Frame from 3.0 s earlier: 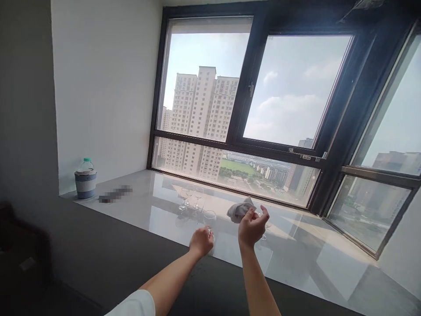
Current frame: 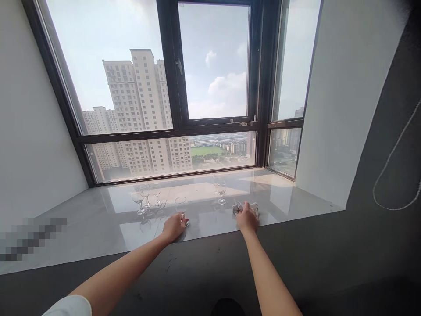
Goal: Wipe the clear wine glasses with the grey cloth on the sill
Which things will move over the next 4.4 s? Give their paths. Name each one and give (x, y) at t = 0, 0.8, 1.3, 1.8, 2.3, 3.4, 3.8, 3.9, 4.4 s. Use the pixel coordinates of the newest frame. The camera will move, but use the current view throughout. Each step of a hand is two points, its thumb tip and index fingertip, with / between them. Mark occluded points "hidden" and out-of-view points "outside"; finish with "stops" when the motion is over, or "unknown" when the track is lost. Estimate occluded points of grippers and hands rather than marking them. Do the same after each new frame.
clear wine glass: (182, 209) (225, 197) (225, 196) (223, 194) (223, 194) (224, 197) stops
clear wine glass: (139, 202) (139, 202) (139, 202) (139, 202) (139, 202) (139, 202) (139, 202) (139, 203) (151, 216)
left hand: (187, 219)/(184, 224) (229, 204)/(225, 206) (229, 203)/(224, 204) (228, 202)/(223, 205) (229, 201)/(222, 201) (144, 210)/(137, 216) (144, 208)/(141, 213) (145, 209)/(142, 214) (157, 224)/(153, 230)

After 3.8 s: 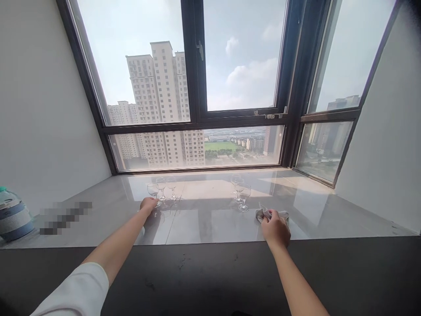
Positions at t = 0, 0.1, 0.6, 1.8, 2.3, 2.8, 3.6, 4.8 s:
clear wine glass: (154, 194) (154, 195) (165, 211) stops
left hand: (158, 200)/(156, 205) (160, 202)/(157, 206) (171, 219)/(167, 224) (168, 218)/(167, 224) (168, 218)/(166, 225) (168, 218)/(167, 224) (168, 218)/(166, 224) (168, 218)/(167, 220)

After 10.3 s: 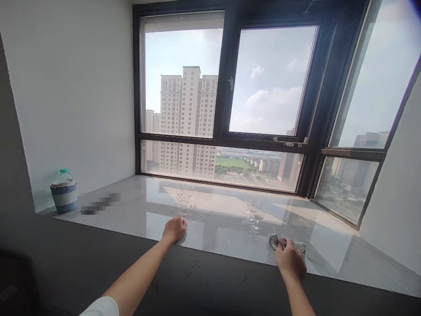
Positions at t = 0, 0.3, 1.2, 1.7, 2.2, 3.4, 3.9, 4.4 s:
grey cloth: (285, 243) (285, 244) (285, 244) (284, 244) (240, 224) (187, 204) stops
clear wine glass: (182, 212) (182, 212) (183, 212) (185, 213) (191, 216) hidden hidden (187, 217)
left hand: (185, 221)/(182, 223) (185, 221)/(182, 224) (184, 221)/(182, 224) (187, 223)/(184, 227) (193, 228)/(190, 233) unknown
right hand: (281, 242)/(283, 239) (281, 242)/(283, 239) (281, 242)/(283, 239) (281, 242)/(285, 242) (241, 222)/(247, 219) (190, 208)/(199, 194) (189, 203)/(194, 193) (186, 206)/(192, 192)

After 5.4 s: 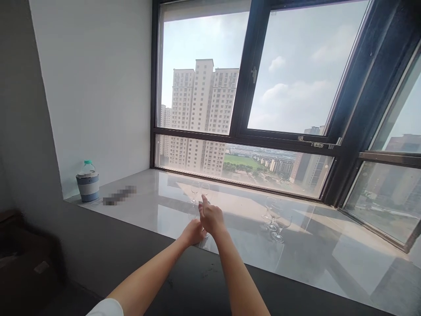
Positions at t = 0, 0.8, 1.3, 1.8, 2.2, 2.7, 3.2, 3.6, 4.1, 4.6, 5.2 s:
grey cloth: (203, 207) (200, 233) (239, 241) (311, 264) (318, 263) (316, 263) (319, 263) (318, 264) (318, 264) (319, 265) (324, 267)
clear wine glass: hidden (198, 221) (200, 217) (202, 218) (228, 212) (252, 205) (256, 202) (257, 208) stops
clear wine glass: (205, 194) (205, 194) (205, 194) (205, 194) (205, 194) (205, 194) (205, 194) (205, 194) (205, 194) (208, 192) (207, 216)
right hand: (202, 205)/(204, 195) (212, 216)/(220, 211) (243, 228)/(251, 217) (316, 257)/(318, 248) (320, 260)/(325, 250) (327, 257)/(331, 251) (329, 258)/(333, 251) (329, 258)/(334, 252) (328, 258)/(336, 253) stops

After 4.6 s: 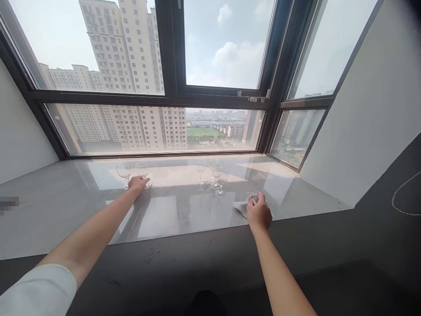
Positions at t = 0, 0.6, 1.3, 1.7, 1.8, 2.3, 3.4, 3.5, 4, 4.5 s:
clear wine glass: (144, 174) (138, 203) (134, 202) stops
left hand: (149, 179)/(145, 183) (142, 209)/(142, 218) (138, 211)/(140, 215) (138, 214)/(139, 212) (139, 214)/(138, 211) (139, 213)/(137, 214) stops

